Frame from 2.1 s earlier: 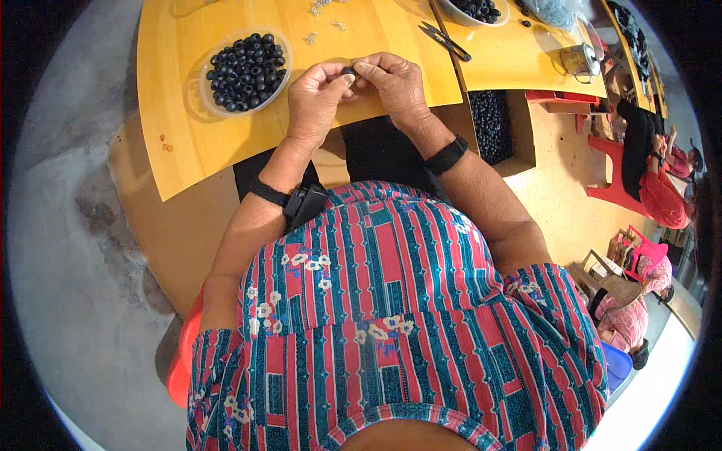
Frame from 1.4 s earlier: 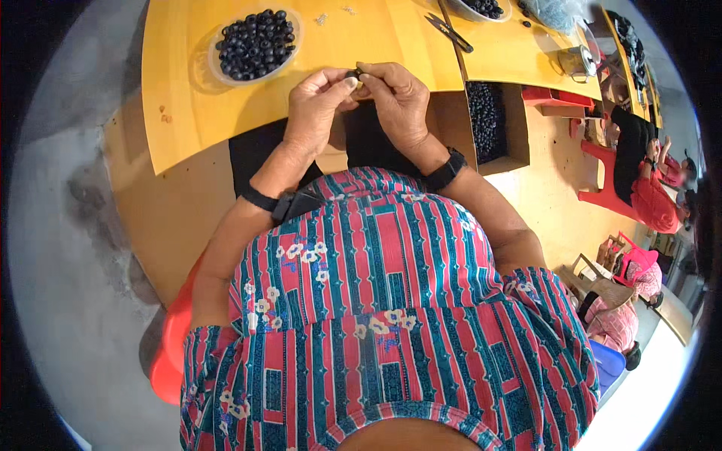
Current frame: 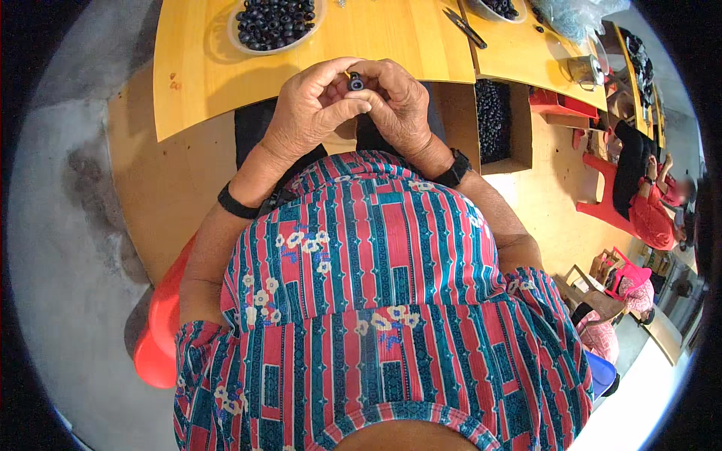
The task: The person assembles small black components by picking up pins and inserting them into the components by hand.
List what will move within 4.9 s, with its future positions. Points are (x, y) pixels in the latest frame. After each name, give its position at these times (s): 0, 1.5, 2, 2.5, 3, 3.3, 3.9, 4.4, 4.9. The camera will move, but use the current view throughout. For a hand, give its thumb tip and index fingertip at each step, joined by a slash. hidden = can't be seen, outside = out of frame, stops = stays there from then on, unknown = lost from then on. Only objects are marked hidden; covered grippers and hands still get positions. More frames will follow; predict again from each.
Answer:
left hand: (368, 104)/(360, 67) (359, 82)/(360, 81) (356, 80)/(351, 76) (354, 82)/(353, 81) (352, 79)/(351, 80) (352, 76)/(352, 80) (351, 81)/(343, 75) stops
right hand: (351, 95)/(357, 72) (361, 88)/(366, 64) (367, 75)/(363, 68) (367, 73)/(362, 67) (358, 91)/(358, 63) (354, 89)/(360, 66) (362, 75)/(355, 69) stops

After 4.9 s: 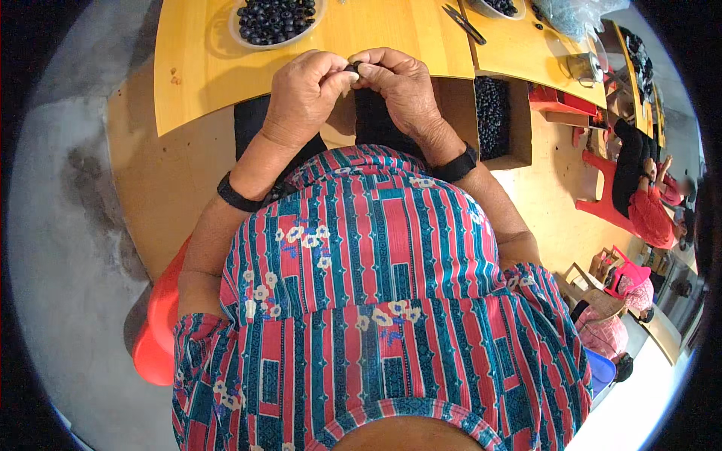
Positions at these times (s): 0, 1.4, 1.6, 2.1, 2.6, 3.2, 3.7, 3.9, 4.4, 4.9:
left hand: (350, 75)/(341, 68) (346, 73)/(347, 67) (347, 71)/(348, 65) (348, 68)/(350, 64) (348, 69)/(349, 61) (344, 67)/(347, 62) (342, 69)/(346, 67) (343, 73)/(347, 71) (347, 78)/(349, 76) (350, 83)/(352, 82)
right hand: (361, 68)/(354, 64) (361, 64)/(356, 58) (364, 61)/(357, 54) (369, 59)/(361, 51) (368, 62)/(357, 55) (367, 62)/(356, 56) (362, 65)/(352, 56) (360, 69)/(352, 62) (360, 71)/(355, 66) (358, 73)/(350, 68)

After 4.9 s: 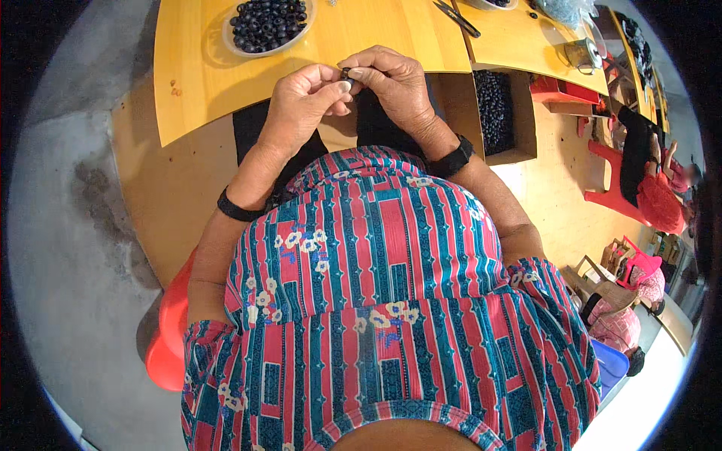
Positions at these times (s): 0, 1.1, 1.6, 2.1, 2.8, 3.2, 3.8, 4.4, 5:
left hand: (345, 84)/(347, 83) (342, 84)/(343, 85) (342, 80)/(343, 81) (341, 78)/(343, 83) (373, 95)/(354, 66) (364, 81)/(347, 64) (340, 67)/(347, 79) (377, 97)/(359, 63) (378, 92)/(360, 61)
right hand: (352, 74)/(344, 69) (351, 78)/(345, 70) (343, 92)/(342, 64) (348, 88)/(345, 67) (345, 94)/(344, 66) (340, 92)/(340, 61) (346, 82)/(348, 57) (346, 95)/(346, 67) (348, 87)/(348, 62)

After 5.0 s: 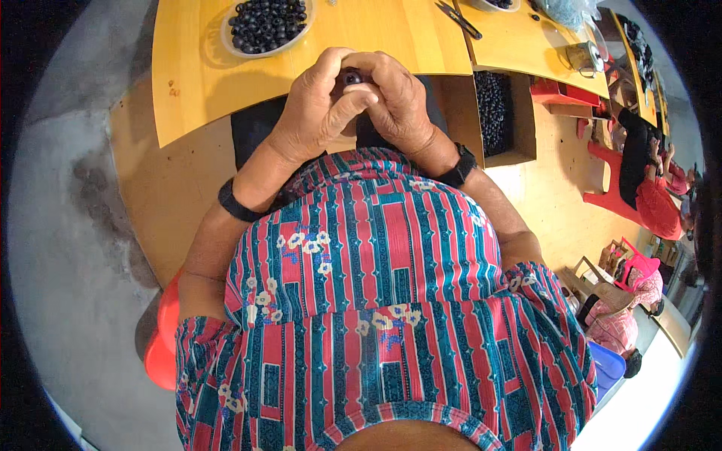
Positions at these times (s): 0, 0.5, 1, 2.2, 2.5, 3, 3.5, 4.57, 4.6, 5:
left hand: (378, 95)/(360, 63) (346, 73)/(352, 74) (346, 75)/(347, 76) (350, 79)/(347, 64) (373, 92)/(358, 55) (375, 89)/(356, 58) (349, 73)/(351, 75) (343, 75)/(346, 74) stops
right hand: (348, 89)/(348, 63) (351, 86)/(355, 57) (357, 81)/(352, 58) (348, 84)/(351, 54) (345, 85)/(347, 62) (348, 86)/(350, 63) (352, 82)/(353, 53) (361, 64)/(350, 59) stops

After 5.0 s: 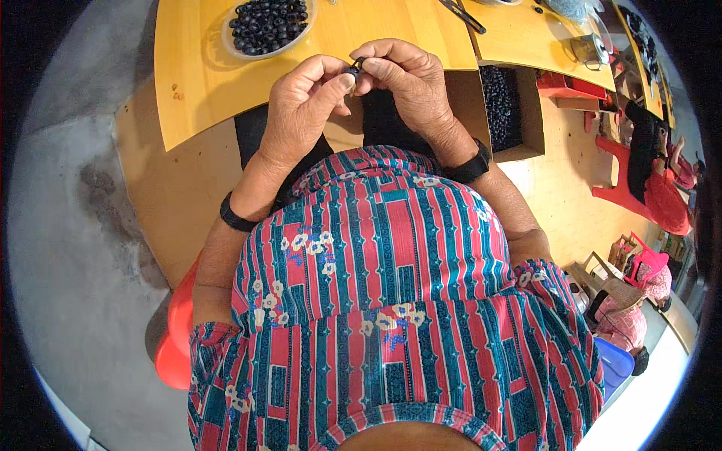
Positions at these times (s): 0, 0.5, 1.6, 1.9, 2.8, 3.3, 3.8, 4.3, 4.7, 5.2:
left hand: (349, 78)/(353, 79) (348, 76)/(353, 77) (348, 79)/(348, 80) (345, 77)/(348, 78) (358, 83)/(350, 67) (387, 105)/(366, 63) (348, 77)/(355, 70) (348, 78)/(354, 83) (354, 82)/(358, 77) (357, 81)/(356, 75)
right hand: (367, 62)/(355, 58) (368, 61)/(354, 60) (361, 67)/(351, 65) (358, 78)/(350, 61) (349, 90)/(353, 64) (351, 97)/(354, 72) (356, 85)/(358, 58) (356, 90)/(353, 65) (365, 71)/(357, 65) (367, 71)/(359, 61)

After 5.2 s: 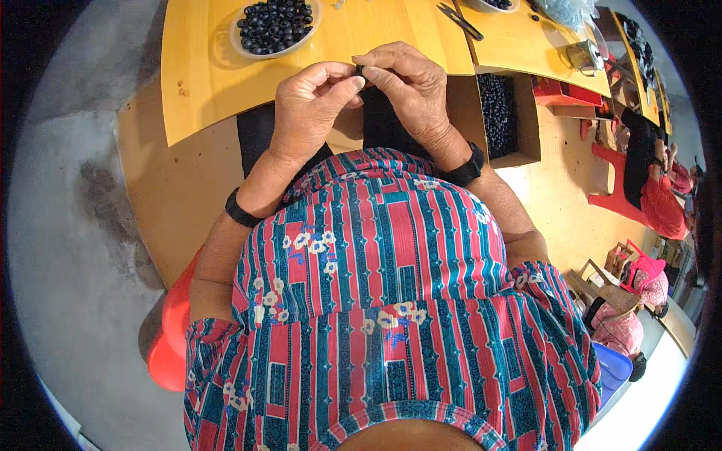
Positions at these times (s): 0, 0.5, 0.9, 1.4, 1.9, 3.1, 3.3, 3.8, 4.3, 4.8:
right hand: (368, 72)/(361, 63) (372, 71)/(362, 63) (372, 68)/(364, 62) (372, 69)/(364, 67) (370, 69)/(361, 66) (366, 74)/(360, 63) (362, 73)/(359, 63) (364, 72)/(355, 67) (366, 78)/(354, 61) (350, 95)/(353, 68)

